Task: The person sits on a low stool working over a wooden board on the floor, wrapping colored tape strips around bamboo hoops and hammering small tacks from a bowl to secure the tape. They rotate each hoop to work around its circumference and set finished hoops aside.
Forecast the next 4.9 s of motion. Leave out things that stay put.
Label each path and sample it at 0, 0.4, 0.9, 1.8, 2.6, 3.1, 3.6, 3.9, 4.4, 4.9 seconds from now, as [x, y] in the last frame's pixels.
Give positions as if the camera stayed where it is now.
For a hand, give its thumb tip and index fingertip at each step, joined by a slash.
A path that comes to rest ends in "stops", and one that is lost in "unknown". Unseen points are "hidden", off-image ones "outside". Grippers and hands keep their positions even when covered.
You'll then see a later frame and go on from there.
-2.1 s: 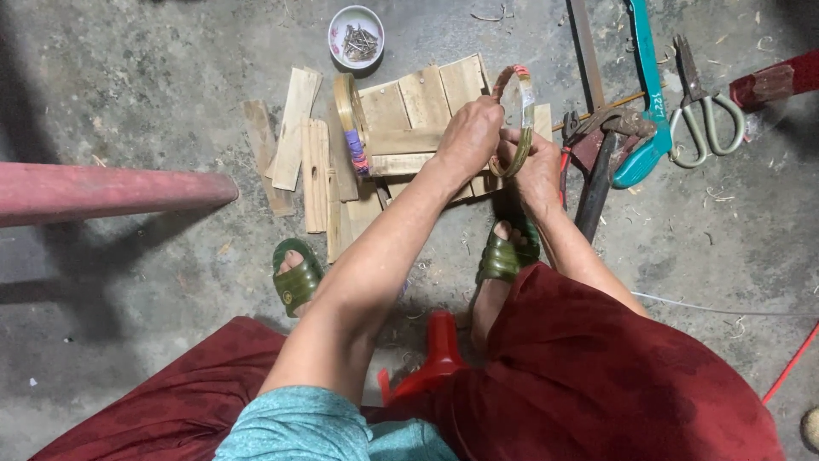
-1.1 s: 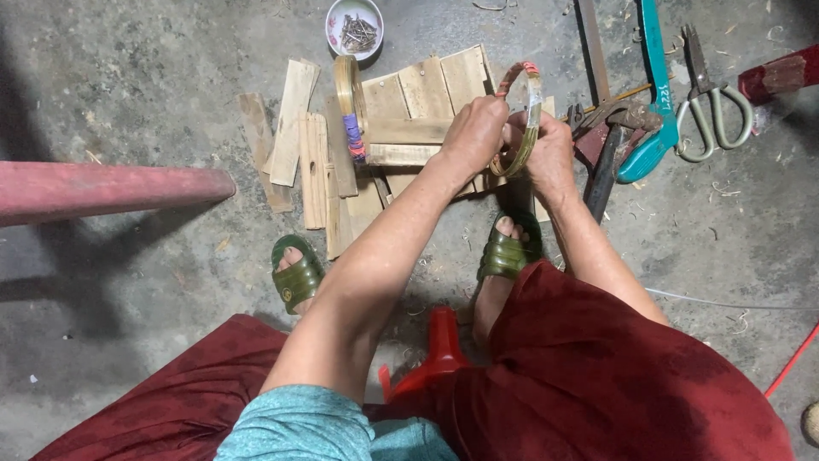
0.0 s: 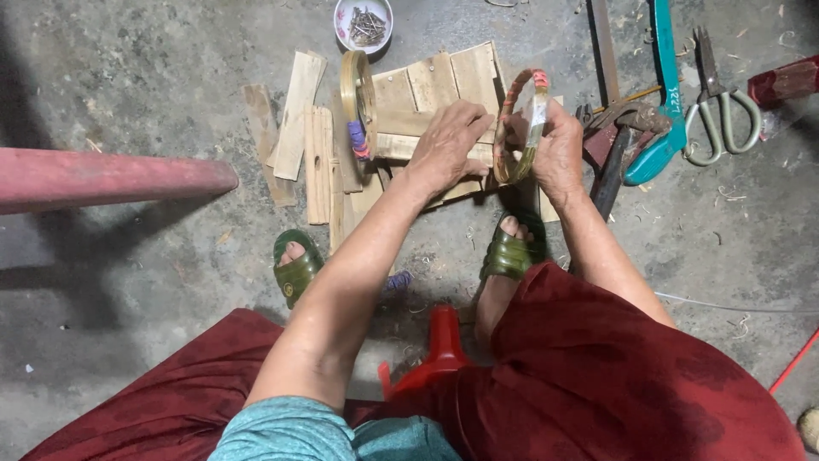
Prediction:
left hand: [485, 175]/[490, 124] [481, 171]/[486, 131] [486, 167]/[485, 133] [482, 168]/[484, 133] [493, 139]/[500, 127] [497, 133]/[497, 133] [501, 132]/[496, 135] [497, 130]/[491, 137] stops
right hand: [505, 121]/[516, 121] [508, 125]/[517, 129] [510, 123]/[519, 130] [509, 123]/[518, 130] [506, 131]/[515, 126] [511, 129]/[516, 125] [504, 150]/[499, 128] [501, 149]/[494, 145] [503, 148]/[497, 143] [593, 165]/[623, 151]

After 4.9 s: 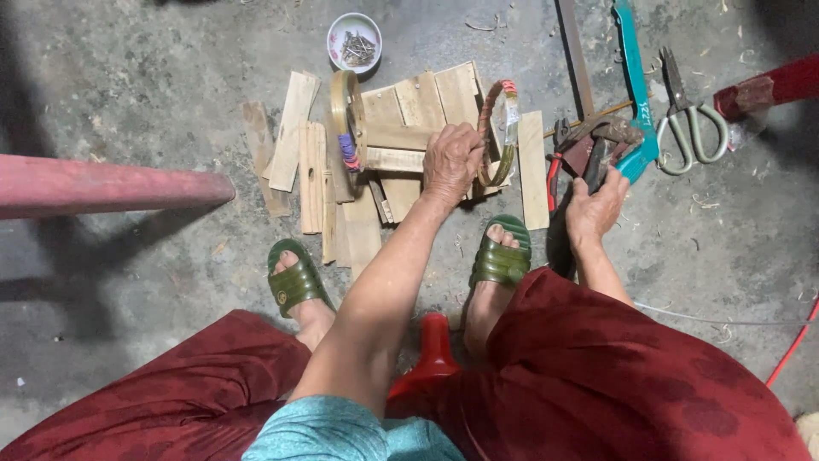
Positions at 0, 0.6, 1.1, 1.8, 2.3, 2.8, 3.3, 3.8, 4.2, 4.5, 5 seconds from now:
claw hammer with dark handle: [589, 186] [554, 191] [546, 188] [540, 188] [542, 188] [551, 186] [542, 187] [543, 186] [546, 186] [551, 186] [545, 192]
left hand: [481, 147]/[478, 152] [484, 148]/[480, 153] [481, 150]/[478, 155] [482, 150]/[476, 156] [483, 150]/[478, 154] [483, 148]/[479, 153] [483, 147]/[477, 155] [488, 146]/[484, 149] [486, 145]/[483, 153] [484, 146]/[481, 154] [462, 149]/[479, 141]
right hand: [575, 181]/[602, 167] [550, 174]/[544, 162] [544, 171]/[534, 163] [538, 171]/[530, 168] [537, 174]/[529, 168] [547, 171]/[539, 169] [535, 174]/[530, 168] [540, 174]/[531, 170] [546, 174]/[538, 171] [550, 175]/[544, 170] [545, 178]/[541, 192]

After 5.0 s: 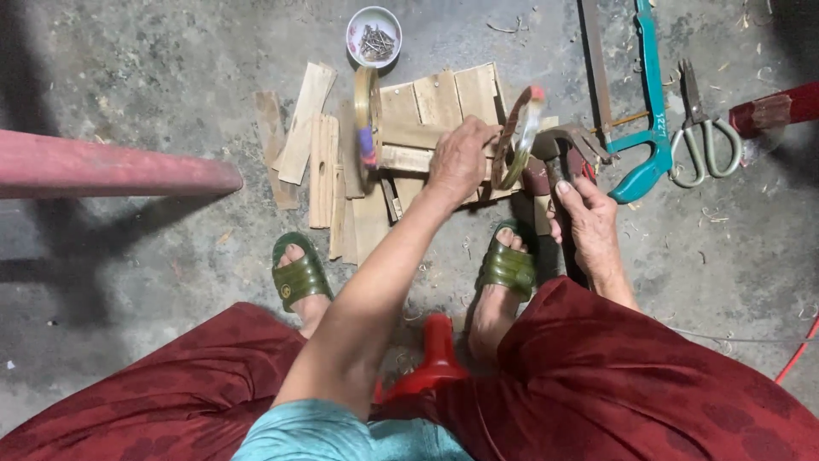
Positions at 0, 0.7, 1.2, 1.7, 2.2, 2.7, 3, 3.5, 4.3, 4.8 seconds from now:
wooden slat frame with two taped bamboo hoops: [434, 145] [438, 155] [433, 154] [430, 155] [439, 155] [447, 157] stops
claw hammer with dark handle: [566, 196] [578, 191] [590, 182] stops
left hand: [478, 147]/[496, 140] [473, 191]/[491, 140] [453, 113]/[445, 88] [380, 151]/[371, 139] [390, 151]/[376, 152] [397, 155]/[383, 136] [399, 139]/[363, 121] [367, 131]/[381, 136] [400, 157]/[383, 133] [369, 135]/[368, 134]
right hand: [563, 182]/[558, 195] [577, 174]/[577, 170] [580, 176]/[609, 146] [496, 172]/[497, 159] [502, 176]/[509, 151] [517, 151]/[518, 146] [526, 145]/[521, 140] [524, 140]/[515, 137] [518, 146]/[516, 136] [514, 150]/[520, 138]

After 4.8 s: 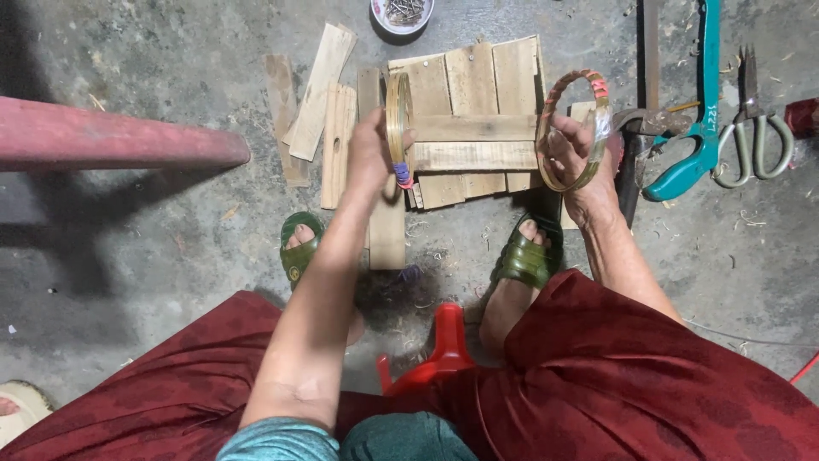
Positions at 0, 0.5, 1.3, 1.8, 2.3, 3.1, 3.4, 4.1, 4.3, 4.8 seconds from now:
claw hammer with dark handle: [630, 179] [630, 179] [630, 179] [630, 179] [630, 179] [630, 179] [625, 179] [613, 180] [604, 186] [619, 180]
left hand: [387, 111]/[385, 109] [520, 116]/[538, 94] [527, 124]/[539, 115] [519, 123]/[532, 114] [541, 132]/[535, 136] [534, 134]/[529, 138] [533, 133]/[527, 137] stops
right hand: [548, 136]/[553, 122] [553, 143]/[556, 140] [551, 138]/[557, 135] [550, 136]/[553, 134] [541, 131]/[547, 131] [596, 140]/[608, 132] [606, 179]/[637, 164] [614, 158]/[600, 152] [598, 162]/[588, 157] [618, 159]/[604, 147]

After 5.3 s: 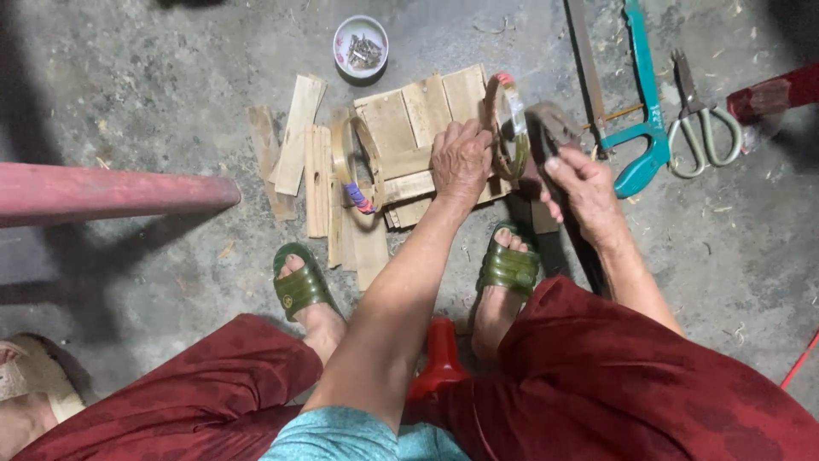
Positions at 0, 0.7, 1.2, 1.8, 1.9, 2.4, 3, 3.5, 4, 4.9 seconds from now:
wooden slat frame with two taped bamboo hoops: [431, 166] [419, 176] [419, 176] [418, 179] [416, 179] [422, 175] [421, 172] [426, 173] [431, 166] [433, 172]
claw hammer with dark handle: [563, 181] [545, 190] [547, 192] [552, 191] [554, 195] [552, 188] [554, 188] [563, 181] [570, 189] [580, 191]
left hand: [486, 150]/[483, 155] [480, 152]/[479, 153] [481, 148]/[481, 151] [478, 146]/[482, 145] [480, 147]/[484, 147] [482, 149]/[486, 152] [479, 146]/[481, 151] [483, 148]/[487, 152] [492, 159]/[492, 116] [484, 170]/[493, 134]
right hand: [554, 163]/[546, 160] [536, 169]/[532, 167] [535, 177]/[525, 173] [546, 182]/[539, 177] [547, 184]/[540, 183] [543, 175]/[532, 174] [546, 175]/[536, 173] [555, 166]/[546, 168] [563, 174]/[561, 173] [506, 160]/[502, 164]

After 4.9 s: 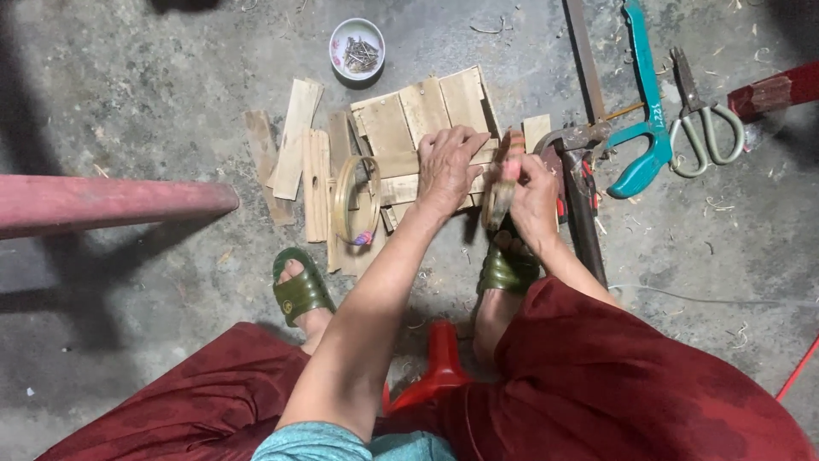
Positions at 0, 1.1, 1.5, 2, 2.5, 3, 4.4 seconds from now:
claw hammer with dark handle: [577, 199] [577, 199] [577, 199] [577, 199] [577, 199] [575, 195] [549, 191]
left hand: [480, 173]/[489, 138] [479, 165]/[484, 148] [478, 155]/[483, 146] [482, 161]/[485, 143] [483, 156]/[484, 150] [491, 159]/[487, 148] [481, 161]/[481, 146]
right hand: [501, 164]/[498, 168] [492, 147]/[499, 143] [489, 171]/[499, 157] [497, 154]/[498, 149] [499, 150]/[504, 148] [563, 156]/[578, 141] [537, 169]/[530, 179]

